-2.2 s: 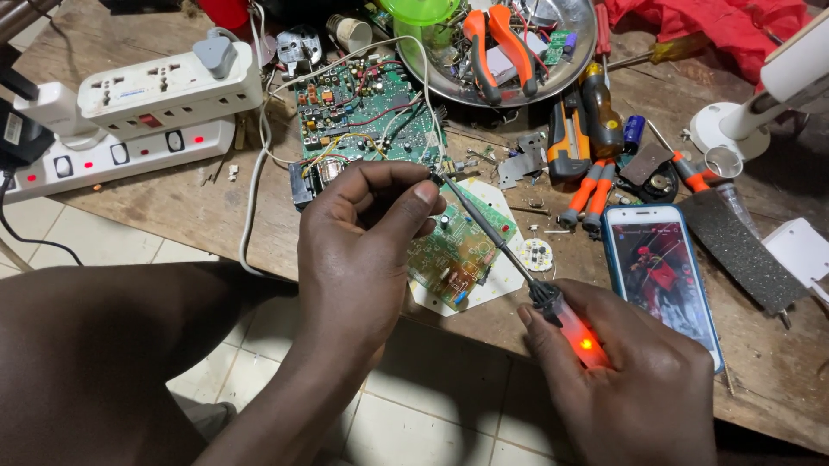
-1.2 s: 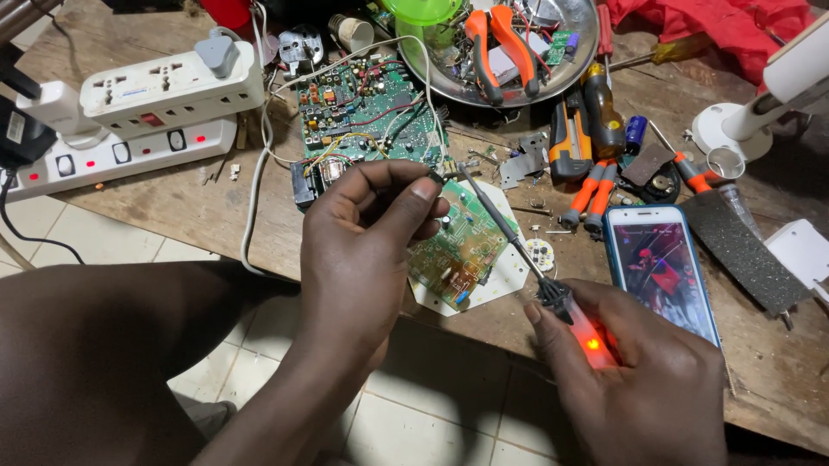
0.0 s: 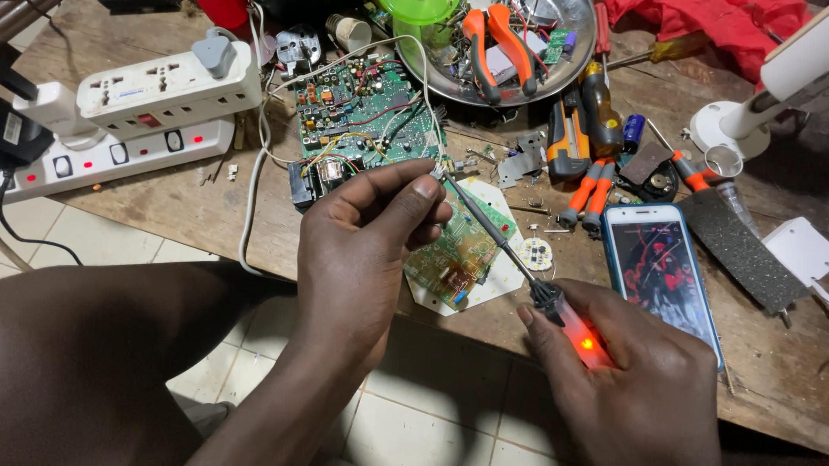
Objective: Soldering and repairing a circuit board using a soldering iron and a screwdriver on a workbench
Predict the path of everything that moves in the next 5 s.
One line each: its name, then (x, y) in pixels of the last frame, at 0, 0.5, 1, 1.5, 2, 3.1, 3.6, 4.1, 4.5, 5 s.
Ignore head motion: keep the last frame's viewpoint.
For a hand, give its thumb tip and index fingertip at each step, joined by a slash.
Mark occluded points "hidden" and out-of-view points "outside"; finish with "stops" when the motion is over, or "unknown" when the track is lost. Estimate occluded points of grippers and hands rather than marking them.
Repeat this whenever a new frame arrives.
soldering iron with glowing orange handle: (545, 296) (553, 292) (551, 294) (530, 305) (531, 306) (534, 313) (598, 290) (553, 306) (542, 317) (545, 313)
left hand: (427, 190)/(436, 170) (435, 197)/(431, 166) (432, 199)/(433, 177) (425, 192)/(426, 173) (434, 197)/(432, 175) (434, 195)/(441, 174) (432, 204)/(442, 182) (436, 192)/(445, 172) (437, 194)/(443, 177) (446, 202)/(450, 181)
right hand: (534, 326)/(554, 295) (542, 320)/(568, 291) (538, 322)/(568, 294) (537, 327)/(515, 364) (541, 327)/(505, 345) (549, 326)/(507, 351) (623, 301)/(565, 321) (568, 323)/(524, 346) (559, 331)/(515, 357) (563, 324)/(518, 354)

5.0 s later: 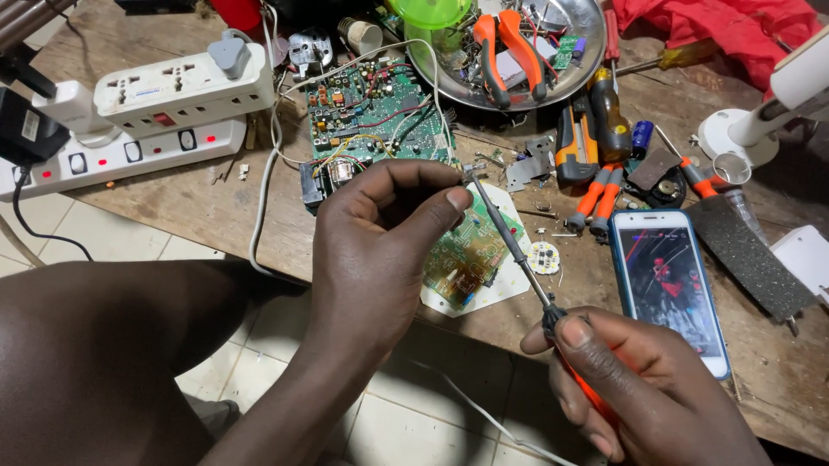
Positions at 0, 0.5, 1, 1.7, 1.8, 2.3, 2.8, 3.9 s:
left hand: (458, 205)/(462, 184) (458, 204)/(462, 184) (463, 207)/(466, 186) (452, 202)/(458, 182) (452, 201)/(458, 181) (460, 205)/(463, 186) (451, 196)/(458, 172) (436, 184)/(454, 176)

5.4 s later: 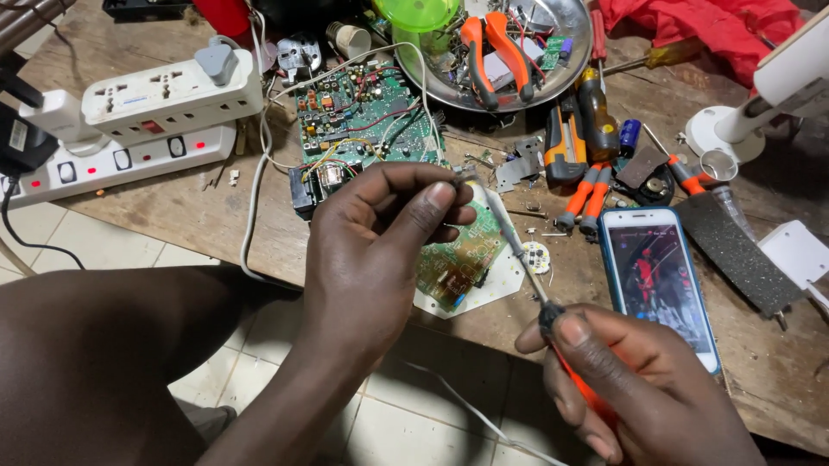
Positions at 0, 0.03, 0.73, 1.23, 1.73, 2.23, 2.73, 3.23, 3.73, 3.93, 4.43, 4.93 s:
soldering iron with glowing orange handle: (551, 316) (553, 315) (547, 321) (546, 322) (590, 290) (599, 267) (624, 256) (665, 247) (645, 246) (640, 247) (673, 246) (601, 253)
small black electronic component: (459, 186) (461, 190) (453, 182) (455, 185) (458, 192) (465, 217) (529, 245) (569, 286) (555, 274) (552, 279) (529, 281) (507, 283)
left hand: (446, 202)/(457, 188) (447, 202)/(459, 190) (438, 197)/(452, 181) (444, 201)/(456, 184) (445, 210)/(451, 185) (462, 234)/(465, 216) (520, 258)/(531, 243) (544, 297)/(561, 291) (535, 282)/(548, 274) (530, 284)/(544, 279) (516, 272)/(526, 263) (388, 200)/(399, 183)
right hand: (571, 330)/(521, 357) (574, 328)/(524, 353) (565, 334)/(519, 362) (564, 334)/(519, 364) (581, 317)/(537, 333) (585, 295)/(569, 300) (591, 297)/(586, 267) (601, 295)/(616, 254) (593, 291)/(598, 258) (582, 291)/(596, 256) (617, 275)/(625, 251) (557, 296)/(567, 268)

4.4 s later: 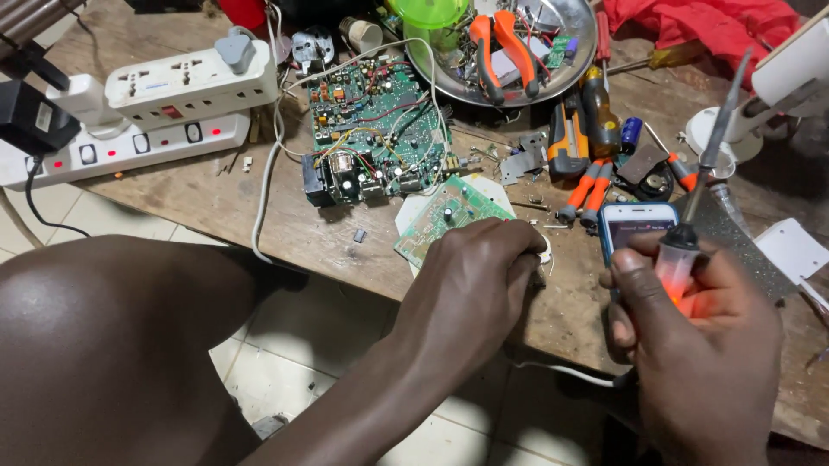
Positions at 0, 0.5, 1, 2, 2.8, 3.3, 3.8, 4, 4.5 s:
soldering iron with glowing orange handle: (680, 241) (609, 247) (573, 249) (596, 246) (658, 245) (640, 252) stops
small black electronic component: (516, 271) (475, 274) stops
small green and tan circuit board: (447, 220) (447, 220) (447, 220) (523, 244) (544, 261) (561, 268) (584, 279) (587, 278) (581, 229)
left hand: (525, 263)/(535, 254) (402, 190)/(413, 173) (420, 201)/(417, 159) (495, 230)/(500, 227) (488, 209)/(497, 199) (495, 240)/(497, 210) (506, 249)/(502, 228) (501, 261)/(536, 220) (514, 251)/(535, 211)
right hand: (624, 268)/(632, 246) (564, 288)/(574, 262) (533, 291)/(543, 265) (535, 285)/(553, 255) (616, 269)/(607, 249) (634, 274)/(602, 251) (637, 274)/(600, 245) (641, 268)/(594, 250) (662, 267)/(614, 255)

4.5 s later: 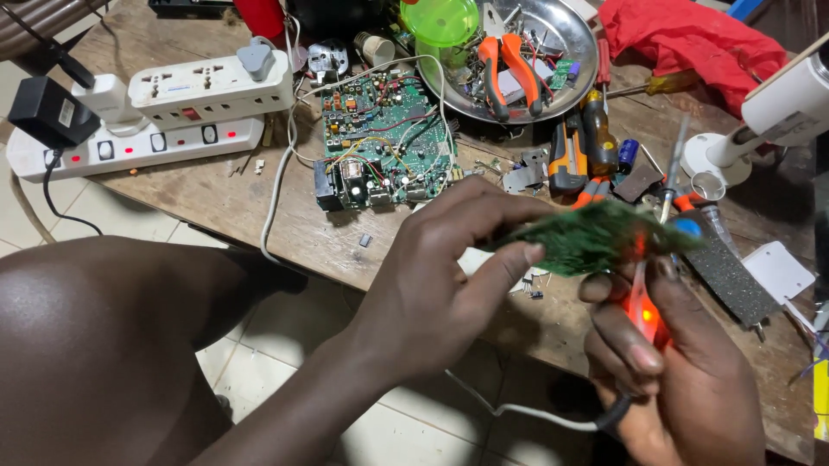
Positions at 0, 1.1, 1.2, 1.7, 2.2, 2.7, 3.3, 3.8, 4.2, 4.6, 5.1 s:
soldering iron with glowing orange handle: (652, 263) (530, 295) (534, 295) (530, 304) (534, 302) (531, 304) (536, 298) (535, 297) (535, 296) (535, 297) (542, 298)
small green and tan circuit board: (596, 238) (469, 147) (472, 148) (472, 147) (473, 145) (471, 140) (471, 146) (468, 146) (467, 149) stops
left hand: (530, 257)/(550, 221) (432, 180)/(441, 153) (445, 185)/(445, 149) (440, 193)/(445, 144) (441, 196)/(440, 148) (443, 197)/(439, 145) (435, 196)/(440, 149) stops
right hand: (667, 279)/(622, 267) (516, 325)/(512, 324) (518, 324)/(517, 315) (519, 328)/(497, 329) (523, 325)/(506, 349) (529, 322)/(496, 328) (522, 329)/(516, 346) (519, 328)/(520, 314) (519, 329)/(521, 305) (519, 328)/(537, 299) (525, 326)/(551, 290)

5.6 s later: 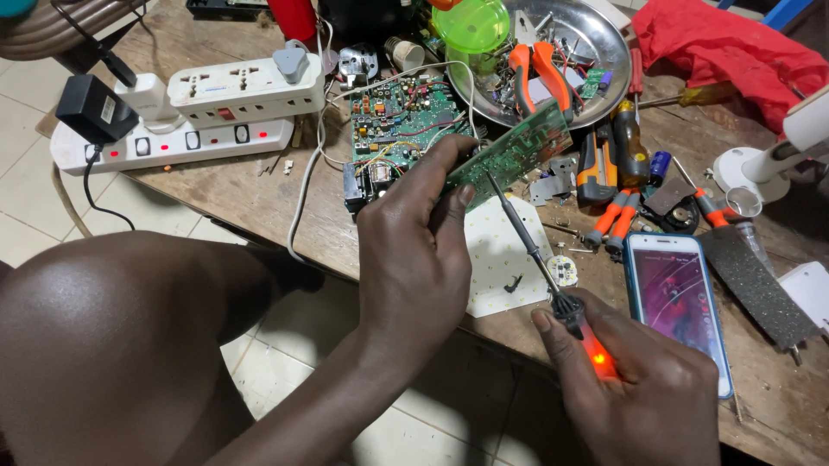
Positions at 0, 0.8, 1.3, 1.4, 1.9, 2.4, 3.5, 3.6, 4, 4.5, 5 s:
soldering iron with glowing orange handle: (566, 308) (574, 307) (571, 308) (572, 309) (572, 310) (570, 310) (569, 310) (569, 309) (564, 305) (618, 281) (620, 275)
small green and tan circuit board: (505, 157) (512, 152) (511, 156) (511, 156) (510, 159) (508, 162) (500, 158) (501, 158) (484, 156) (548, 214) (544, 223)
left hand: (460, 202)/(470, 139) (459, 196)/(476, 134) (461, 196)/(467, 131) (459, 197)/(465, 132) (460, 196)/(469, 136) (460, 200)/(478, 141) (457, 203)/(451, 149) (459, 202)/(452, 148) (452, 198)/(443, 152) (513, 243)/(517, 221) (514, 258)/(519, 220)
right hand: (549, 332)/(575, 299) (562, 325)/(581, 288) (556, 327)/(577, 289) (563, 329)/(582, 289) (568, 335)/(582, 289) (564, 332)/(581, 291) (565, 335)/(582, 291) (564, 334)/(586, 291) (540, 331)/(561, 304) (567, 301)/(577, 284) (569, 299)/(584, 276)

